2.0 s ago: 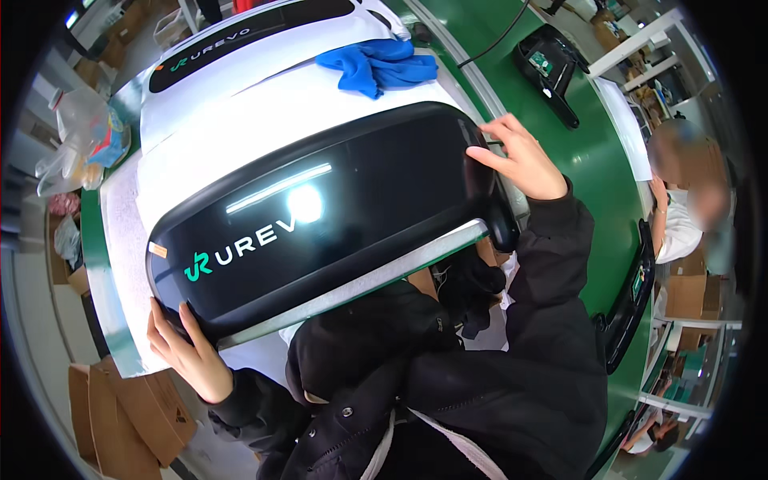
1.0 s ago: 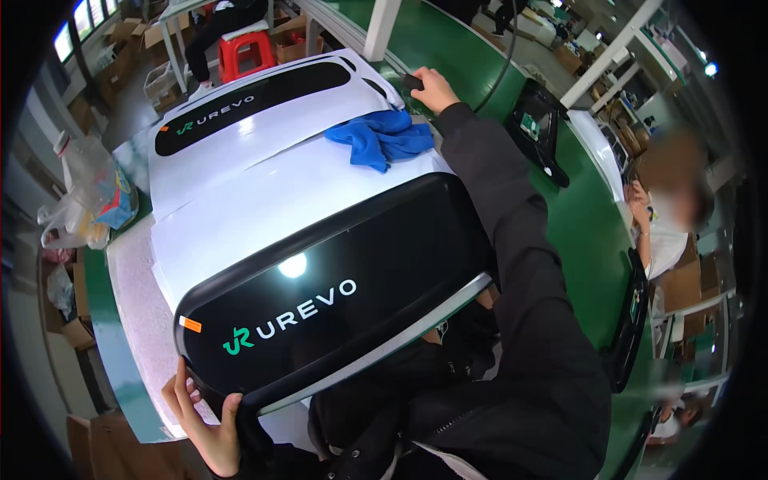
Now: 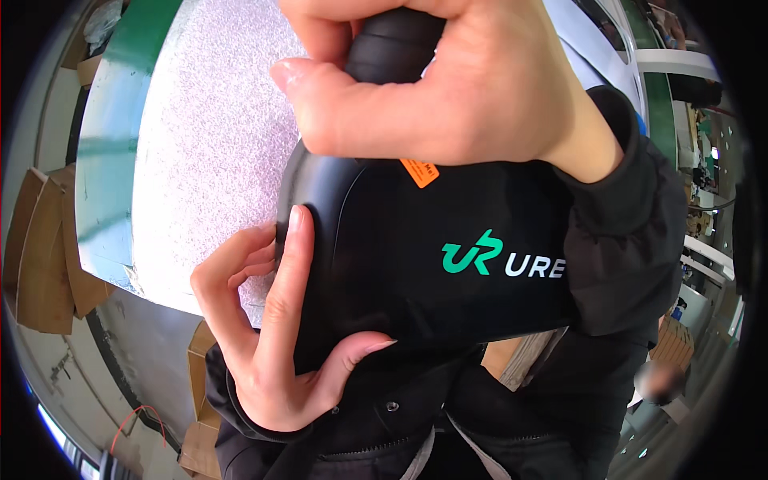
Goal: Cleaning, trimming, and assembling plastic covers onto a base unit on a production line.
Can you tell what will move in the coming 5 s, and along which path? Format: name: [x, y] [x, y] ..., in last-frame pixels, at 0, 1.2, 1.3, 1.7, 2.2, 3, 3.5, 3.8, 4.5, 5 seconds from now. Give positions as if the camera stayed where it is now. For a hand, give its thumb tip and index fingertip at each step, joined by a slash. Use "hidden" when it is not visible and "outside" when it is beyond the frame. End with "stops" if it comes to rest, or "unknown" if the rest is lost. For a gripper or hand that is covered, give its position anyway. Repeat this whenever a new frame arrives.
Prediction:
black UREVO cover sheet with orange tab: [468, 240] [468, 240] [468, 240] [468, 240] [468, 240] [468, 240] [468, 240] [468, 240] [468, 240] [490, 218]
blade with black taped handle: [390, 50] [374, 85] [372, 71] [414, 79] [360, 68] [401, 60] [491, 47] [404, 41] [377, 54] [375, 9]
left hand: [402, 350]/[283, 217] [411, 343]/[286, 208] [415, 342]/[292, 203] [427, 340]/[306, 197] [418, 339]/[302, 201] [415, 313]/[365, 173] [390, 319]/[396, 186] [402, 321]/[394, 191] [421, 321]/[391, 168] [416, 265]/[411, 165]
right hand: [288, 69]/[382, 42] [333, 118]/[387, 83] [341, 114]/[394, 86] [372, 95]/[417, 72] [336, 112]/[403, 103] [335, 122]/[415, 98] outside/[454, 6] [347, 79]/[364, 54] [341, 92]/[392, 77] outside

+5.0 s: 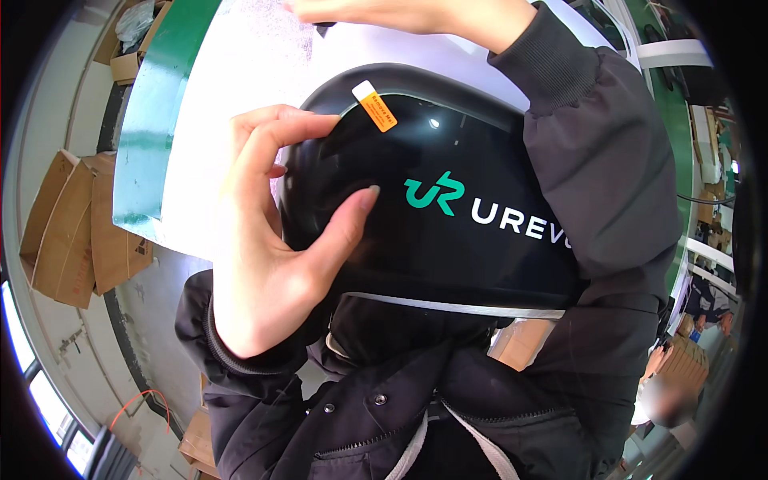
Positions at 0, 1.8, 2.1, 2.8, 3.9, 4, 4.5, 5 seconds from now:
black UREVO cover sheet with orange tab: [462, 198] hidden [687, 246] hidden [644, 227] [648, 235] [630, 229] [615, 222]
blade with black taped handle: [324, 26] [343, 3] [343, 3] [343, 3] [639, 382] [569, 361] [397, 312] [350, 308]
left hand: [349, 206]/[333, 126] [351, 203]/[351, 138] [594, 327]/[622, 320] [623, 327]/[635, 320] [620, 302]/[646, 291] [628, 309]/[650, 298] [618, 289]/[640, 292] [622, 328]/[645, 326]

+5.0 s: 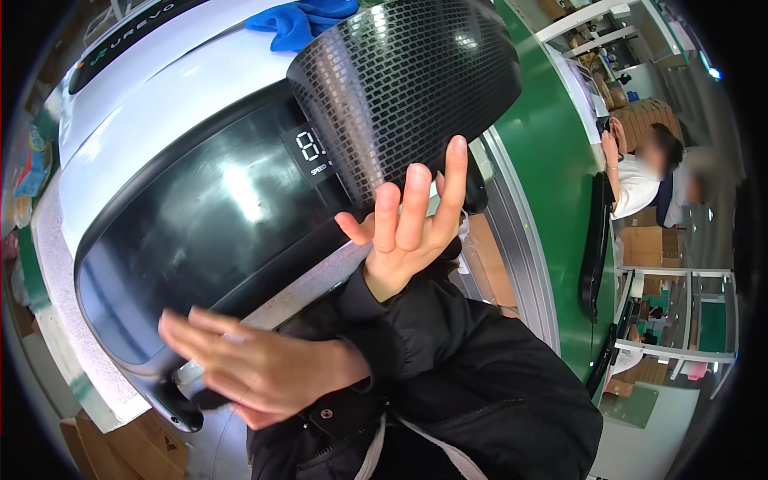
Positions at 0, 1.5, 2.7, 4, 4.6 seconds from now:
black UREVO cover sheet with orange tab: [402, 96] [448, 98] [468, 89] [490, 96] [475, 93]
blade with black taped handle: [210, 397] [369, 222] [399, 228] stops
left hand: [495, 179]/[515, 149] [382, 183]/[378, 180] [379, 176]/[368, 194] [328, 218]/[339, 236] [320, 210]/[331, 244]
right hand: [238, 402]/[227, 372] [372, 228]/[390, 189] [457, 212]/[470, 180] [430, 212]/[445, 182] [448, 218]/[462, 189]

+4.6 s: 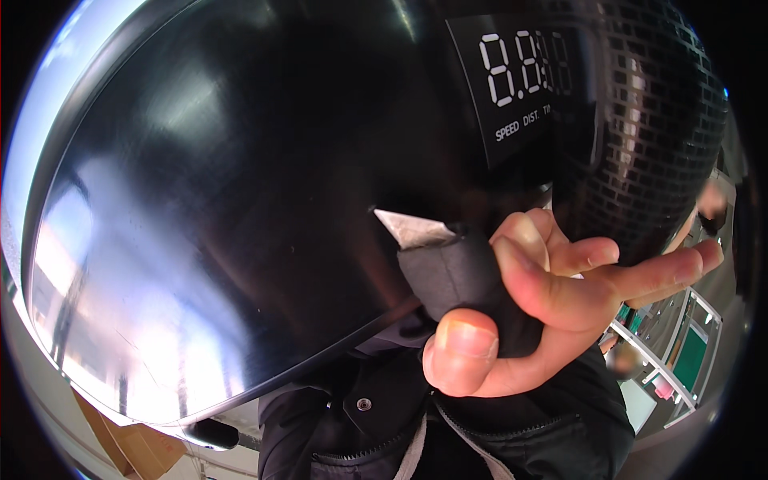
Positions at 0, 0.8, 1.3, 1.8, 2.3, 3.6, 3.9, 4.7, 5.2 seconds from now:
black UREVO cover sheet with orange tab: [646, 132] [634, 130] [631, 128] [631, 128] [632, 128] [592, 39] [582, 19] [547, 6] [559, 16]
blade with black taped handle: [458, 278] [436, 285] [432, 282] [430, 276] [432, 281] [411, 180] [138, 154] hidden hidden
left hand: [340, 246]/[357, 305] [312, 289]/[347, 330] [326, 258]/[328, 306] [310, 269]/[345, 313] [316, 268]/[330, 316] [486, 131]/[499, 119] [549, 119]/[588, 95] [561, 128]/[624, 104] [562, 134]/[617, 103]
right hand: [535, 310]/[565, 266] [507, 307]/[541, 264] [491, 326]/[528, 283] [457, 315]/[497, 269] [410, 319]/[455, 270] [385, 282]/[500, 225] unknown

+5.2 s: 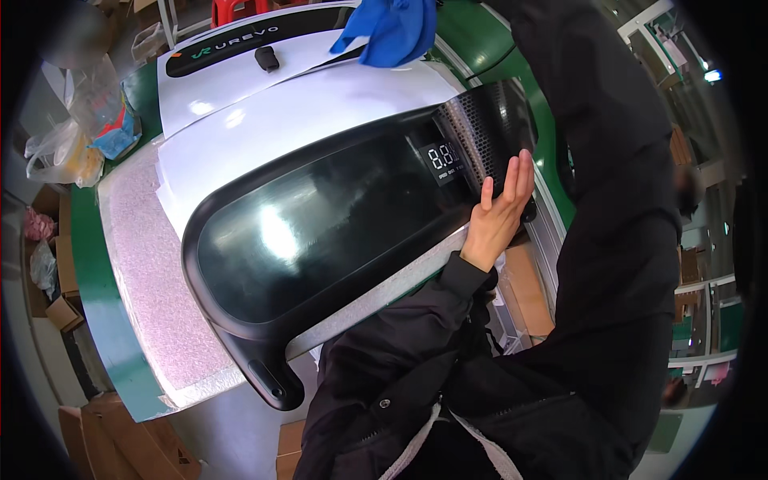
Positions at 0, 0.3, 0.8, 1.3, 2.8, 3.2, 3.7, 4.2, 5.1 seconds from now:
black UREVO cover sheet with orange tab: [490, 132] [504, 137] [498, 127] [496, 119] [504, 117] [565, 109] [435, 186] [383, 169] [350, 198]
blue cloth: [390, 29] [409, 14] [197, 241] [429, 220] [131, 238] stops
left hand: [508, 189]/[524, 159] [527, 190]/[543, 162] [525, 189]/[540, 161] [520, 186]/[534, 152] [508, 183]/[529, 151] [523, 221]/[523, 172] [218, 272]/[205, 245] [212, 242]/[207, 249] [240, 250]/[241, 273]
right hand: outside outside [273, 223]/[300, 121] [444, 205]/[469, 179] [352, 393]/[343, 370] [605, 216]/[591, 139] [543, 140]/[510, 109] [478, 115]/[464, 105] [452, 98]/[451, 100]

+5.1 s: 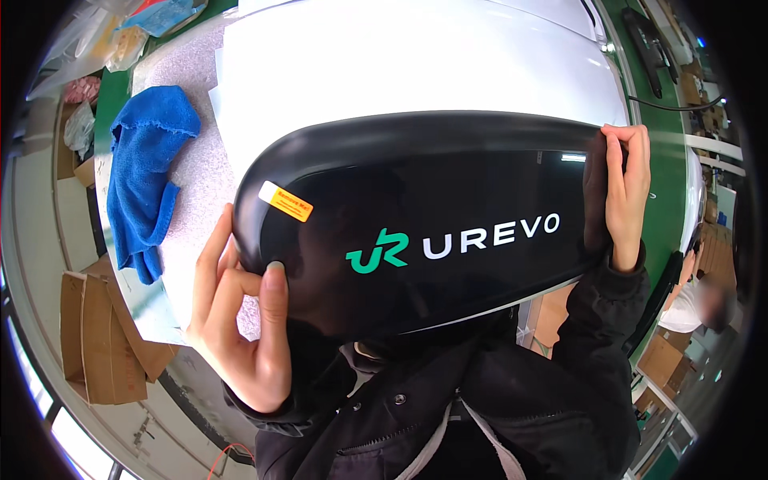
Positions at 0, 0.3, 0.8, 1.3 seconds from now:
black UREVO cover sheet with orange tab: [450, 234] [429, 230] [439, 260] [447, 208]
left hand: [271, 266]/[269, 292] [269, 263]/[267, 289] [269, 253]/[263, 278] [250, 242]/[241, 250]
right hand: [614, 137]/[610, 135] [583, 126]/[587, 109] [346, 131]/[349, 97] [615, 120]/[605, 112]

